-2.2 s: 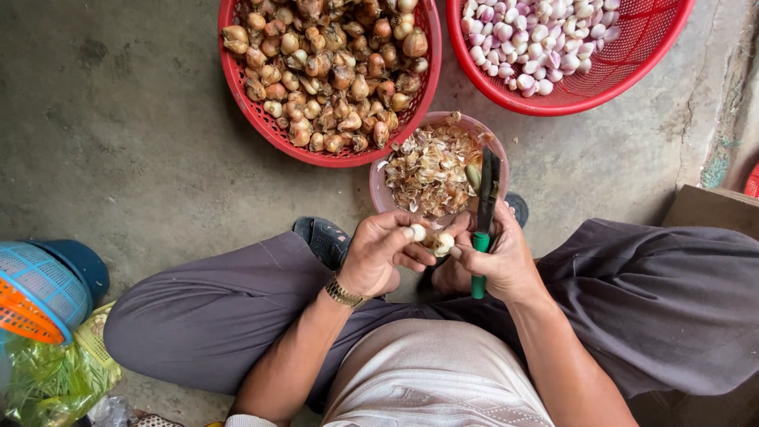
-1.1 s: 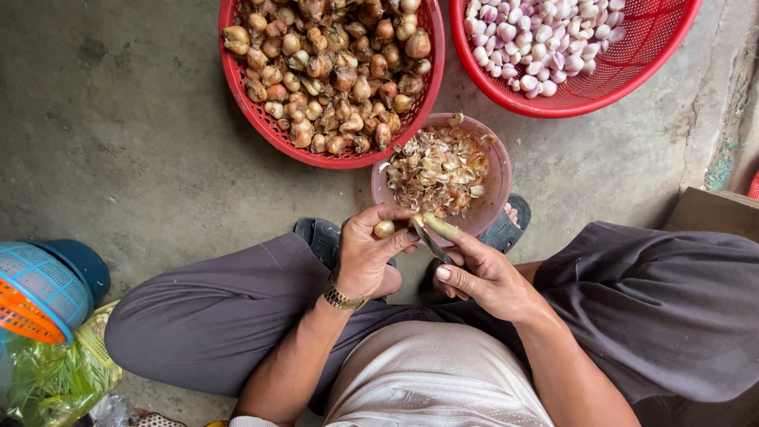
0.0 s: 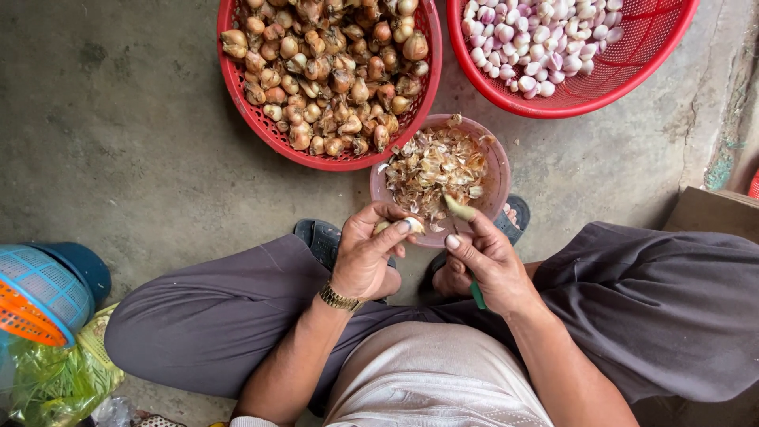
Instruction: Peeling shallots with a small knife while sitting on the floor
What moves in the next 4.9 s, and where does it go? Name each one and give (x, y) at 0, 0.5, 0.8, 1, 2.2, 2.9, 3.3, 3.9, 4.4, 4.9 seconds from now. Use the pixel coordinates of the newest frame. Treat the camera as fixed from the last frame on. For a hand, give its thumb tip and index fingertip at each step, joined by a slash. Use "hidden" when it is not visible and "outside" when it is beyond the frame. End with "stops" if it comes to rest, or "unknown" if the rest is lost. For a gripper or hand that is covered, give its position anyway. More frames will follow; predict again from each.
small knife with green handle: (465, 261) (448, 254) (445, 257) (447, 253) (447, 253) (453, 251) (440, 258) (455, 244) (456, 266) (458, 273)
small pale shallot: (414, 225) (417, 225) (416, 223) (417, 224) (416, 225) (416, 224) (412, 222) (411, 217) (524, 102) hidden
tan shallot: (382, 228) (385, 229) (386, 228) (388, 228) (388, 228) (387, 229) (381, 230) (385, 225) (391, 216) (399, 207)
left hand: (407, 226)/(406, 214) (416, 228)/(406, 216) (418, 230)/(407, 216) (416, 228)/(409, 215) (418, 229)/(414, 210) (415, 234)/(411, 216) (411, 230)/(401, 213) (409, 226)/(408, 208) (503, 123)/(510, 91) (401, 217)/(398, 174)
right hand: (450, 241)/(444, 202) (441, 258)/(426, 214) (440, 259)/(423, 209) (445, 255)/(430, 217) (442, 253)/(433, 218) (444, 253)/(436, 218) (432, 267)/(422, 215) (445, 242)/(440, 206) (447, 225)/(447, 195) (447, 251)/(447, 206)

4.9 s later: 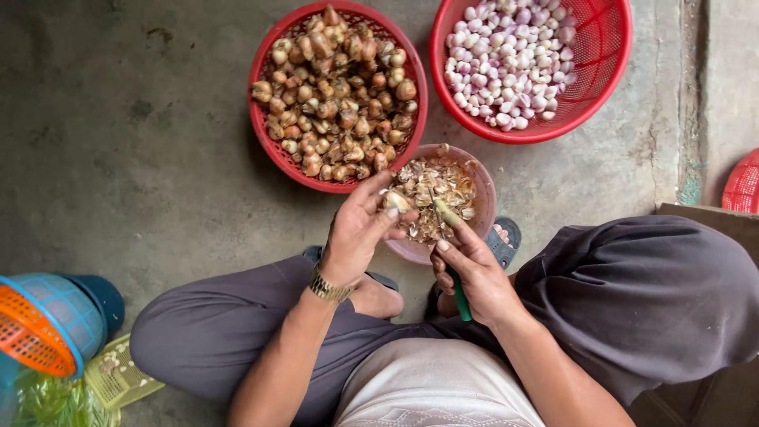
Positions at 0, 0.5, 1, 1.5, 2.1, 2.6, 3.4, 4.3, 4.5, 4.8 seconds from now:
small knife with green handle: (449, 263) (438, 270) (437, 310) (471, 340) (442, 277) (433, 258) (440, 264) (442, 246) (440, 248) (435, 253)
tan shallot: (395, 203) (383, 244) (403, 272) (422, 281) (411, 247) (410, 245) (416, 237) (413, 230) stops
left hand: (396, 209)/(393, 178) (387, 255)/(386, 230) (400, 276)/(399, 253) (424, 296)/(413, 266) (415, 260)/(403, 240) (415, 254)/(399, 242) (413, 240)/(410, 234) (406, 235)/(401, 229) stops
right hand: (438, 243)/(437, 206) (431, 264)/(424, 220) (431, 312)/(410, 264) (464, 344)/(437, 279) (443, 296)/(422, 250) (431, 275)/(415, 245) (432, 259)/(422, 234) (441, 254)/(425, 219) (439, 255)/(424, 221) (434, 257)/(421, 228)

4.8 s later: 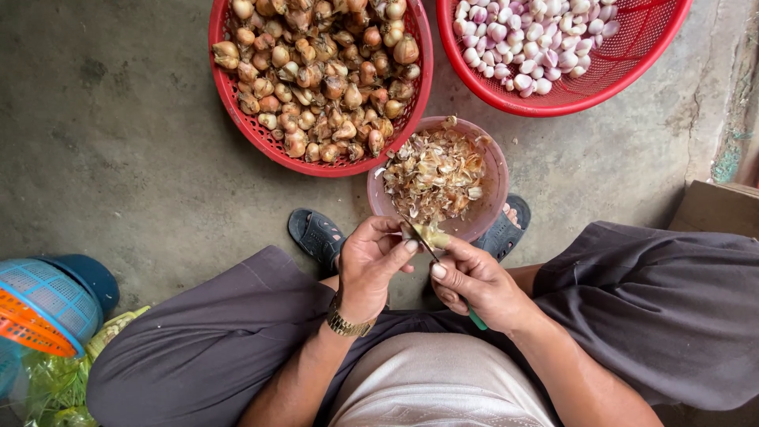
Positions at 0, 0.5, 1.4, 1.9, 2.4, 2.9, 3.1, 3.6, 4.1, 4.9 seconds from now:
small knife with green handle: (440, 264) (455, 250) (435, 261) (441, 253) (468, 275) (452, 278) (440, 281) (438, 276) (457, 252) (466, 239)
tan shallot: (410, 235) (394, 238) (404, 238) (424, 246) (518, 142) hidden hidden hidden hidden hidden
small white shallot clove: hidden hidden (377, 245) (390, 249) (394, 243) (398, 235) (405, 251) (405, 249) (417, 221) hidden
left hand: (409, 242)/(403, 228) (393, 241)/(389, 230) (408, 241)/(397, 234) (424, 244)/(414, 238) (531, 117)/(521, 110) (414, 245)/(404, 224) (422, 261)/(400, 244) (415, 258)/(401, 245) (409, 223)/(419, 209) (420, 91)/(418, 75)
right hand: (438, 269)/(424, 235) (446, 249)/(438, 209) (431, 284)/(415, 235) (433, 262)/(421, 225) (456, 229)/(459, 193) (443, 269)/(425, 225) (438, 287)/(416, 240) (437, 286)/(416, 241) (454, 245)/(442, 215) (464, 226)/(459, 190)

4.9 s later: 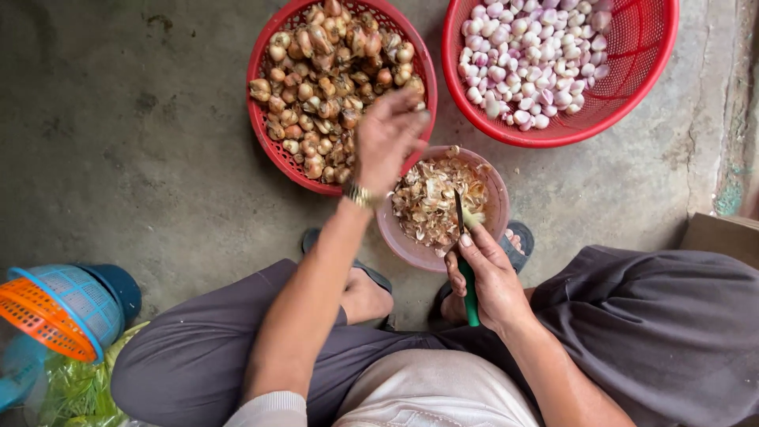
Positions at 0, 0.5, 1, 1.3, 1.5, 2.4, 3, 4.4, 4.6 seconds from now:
small knife with green handle: (464, 251) (457, 247) (453, 254) (444, 270) (436, 274) (429, 279) (432, 279) (459, 253) (441, 274)
golden-skinned purple shallot: hidden hidden (402, 183) (400, 233) (401, 247) (403, 245) (408, 253) (404, 242) (404, 238)
left hand: (421, 118)/(419, 105) (401, 144)/(402, 134) (397, 185)/(399, 167) (401, 239)/(398, 224) (396, 241)/(396, 233) (402, 251)/(401, 235) (410, 260)/(407, 250) (404, 249)/(406, 232) (398, 239)/(402, 224)
right hand: (461, 239)/(458, 207) (450, 240)/(448, 208) (445, 251)/(445, 206) (440, 264)/(426, 217) (435, 274)/(415, 234) (432, 296)/(415, 246) (433, 291)/(413, 253) (451, 249)/(445, 210) (431, 276)/(421, 218)

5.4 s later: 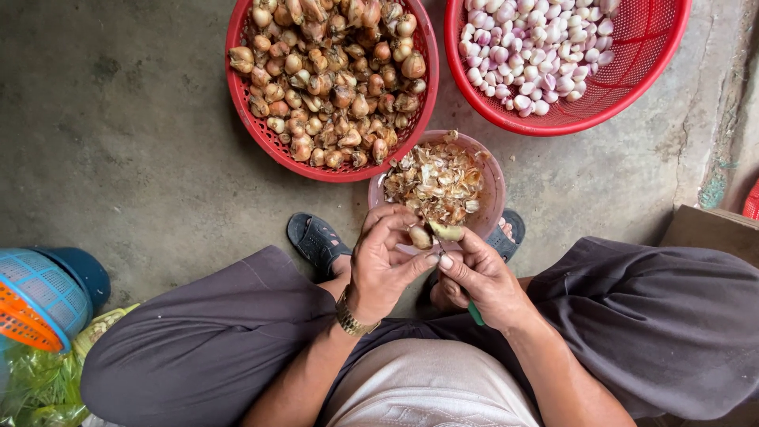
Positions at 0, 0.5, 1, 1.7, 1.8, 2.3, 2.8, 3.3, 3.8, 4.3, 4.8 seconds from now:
left hand: (431, 251)/(416, 221) (411, 244)/(412, 219) (420, 249)/(411, 229) (408, 242)/(410, 214) (410, 243)/(410, 212) (415, 244)/(411, 216) stops
right hand: (440, 260)/(430, 232) (441, 267)/(431, 218) (438, 274)/(420, 233) (449, 262)/(437, 218) (443, 268)/(428, 219) (442, 278)/(424, 232) (434, 276)/(419, 233) (435, 279)/(420, 233) (435, 279)/(423, 227) (444, 264)/(433, 222) (440, 270)/(428, 221)

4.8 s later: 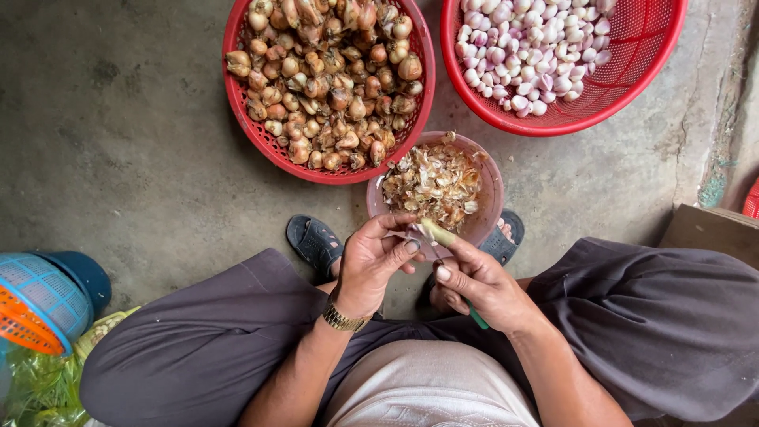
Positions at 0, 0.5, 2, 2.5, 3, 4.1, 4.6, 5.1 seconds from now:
small knife with green handle: (444, 263) (453, 255) hidden hidden hidden (440, 242) (459, 208) (476, 213)
left hand: (416, 243)/(414, 217) (410, 239)/(420, 220) (452, 127)/(442, 86) unknown
right hand: (439, 272)/(426, 223) (447, 259)/(436, 221) (444, 231)/(443, 207) unknown

